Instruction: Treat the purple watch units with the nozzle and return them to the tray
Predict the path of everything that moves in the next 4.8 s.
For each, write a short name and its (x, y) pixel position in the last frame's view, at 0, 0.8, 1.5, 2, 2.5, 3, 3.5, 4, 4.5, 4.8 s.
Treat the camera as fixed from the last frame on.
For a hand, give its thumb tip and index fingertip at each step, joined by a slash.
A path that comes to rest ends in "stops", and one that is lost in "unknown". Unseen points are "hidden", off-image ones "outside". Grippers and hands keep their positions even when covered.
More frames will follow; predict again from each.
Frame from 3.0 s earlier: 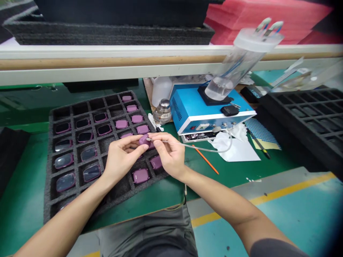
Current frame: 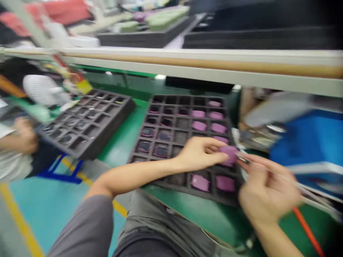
purple watch unit: (228, 155) (234, 149) (237, 150) (232, 152) (228, 154) (234, 145) (237, 145) (237, 145) (234, 146) (229, 147)
metal nozzle with clear tube: hidden (244, 151) (247, 152) (247, 150) (247, 148) (248, 147) (251, 147) (252, 148) (247, 148) hidden
left hand: (234, 161)/(233, 151) (240, 157)/(237, 146) (238, 156)/(237, 145) unknown

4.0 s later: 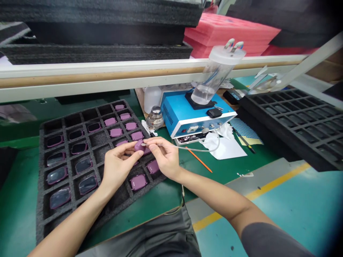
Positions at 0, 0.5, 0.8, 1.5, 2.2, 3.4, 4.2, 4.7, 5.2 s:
purple watch unit: (140, 146) (139, 148) (138, 151) (129, 151) (106, 158) (125, 156) (121, 157) (120, 156) (124, 155)
left hand: (145, 152)/(140, 144) (143, 152)/(141, 144) (139, 151)/(140, 144) (130, 157)/(134, 147) (116, 160)/(115, 160) (130, 157)/(124, 155) (120, 146)/(122, 153) (122, 147)/(122, 152) (119, 144)/(120, 152)
right hand: (151, 145)/(147, 146) (150, 148)/(147, 144) (145, 150)/(143, 147) (133, 154)/(135, 154) (134, 179)/(135, 184) (143, 157)/(142, 159) (131, 161)/(129, 164) (123, 159)/(128, 157) (121, 157)/(127, 150)

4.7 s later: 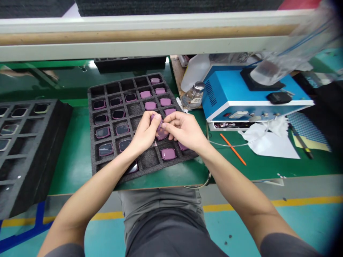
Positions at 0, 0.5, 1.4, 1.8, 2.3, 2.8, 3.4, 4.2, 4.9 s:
purple watch unit: (157, 122) (160, 122) (161, 117) (168, 116) (171, 118) (172, 118) (171, 119) (171, 115) (171, 116)
metal nozzle with clear tube: hidden hidden (192, 108) (178, 112) (178, 115) (178, 116) (177, 116) (180, 111) (180, 112)
left hand: (161, 114)/(159, 119) (158, 111)/(156, 119) (163, 119)/(160, 111) (173, 122)/(167, 113) (176, 124)/(170, 115) (177, 124)/(171, 115) (176, 124)/(171, 115) (175, 121)/(168, 112) (175, 121)/(168, 111)
right hand: (160, 125)/(164, 125) (157, 124)/(163, 119) (217, 116)/(216, 110) (191, 115)/(192, 115) (187, 118)/(184, 116) (188, 118)/(184, 115) (187, 118)/(183, 116) (187, 113)/(182, 113) (186, 114)/(182, 112)

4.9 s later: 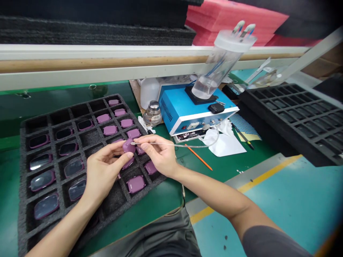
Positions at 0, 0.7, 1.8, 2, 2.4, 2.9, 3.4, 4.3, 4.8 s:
purple watch unit: (129, 146) (129, 146) (128, 147) (128, 147) (129, 147) (129, 148) (110, 154) (101, 108) (98, 112)
metal nozzle with clear tube: (135, 143) (134, 144) (134, 144) (134, 144) (134, 144) (135, 144) (141, 141) (139, 140) (145, 147)
left hand: (134, 153)/(127, 141) (134, 154)/(127, 142) (133, 154)/(127, 142) (133, 154)/(127, 142) (133, 154)/(127, 142) (134, 154)/(129, 143) (105, 154)/(108, 141) (102, 107)/(105, 106) (112, 158)/(113, 155)
right hand: (141, 145)/(137, 143) (141, 145)/(138, 143) (141, 145)/(137, 144) (141, 145)/(137, 144) (141, 145)/(137, 144) (142, 148)/(139, 147) (148, 143)/(145, 139) (148, 140)/(144, 139) (128, 170)/(127, 166)

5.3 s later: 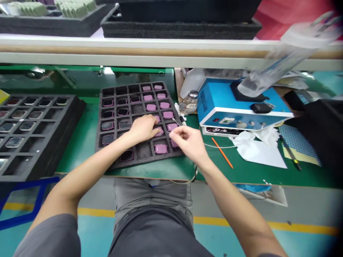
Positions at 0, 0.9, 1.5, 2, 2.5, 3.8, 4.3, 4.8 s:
purple watch unit: (159, 131) (162, 122) (161, 122) (162, 124) (156, 120) (166, 116) stops
metal nozzle with clear tube: (175, 120) (174, 116) (172, 116) (171, 117) (170, 118) (170, 113) stops
left hand: (160, 131)/(158, 126) (166, 117)/(164, 117) (165, 118)/(165, 117) (166, 116)/(164, 119) (165, 121)/(160, 115) (168, 119)/(166, 112) stops
right hand: (168, 135)/(169, 137) (168, 125)/(170, 129) (162, 125)/(164, 128) (166, 126)/(173, 126) (212, 127)/(210, 127) (175, 116)/(174, 114) stops

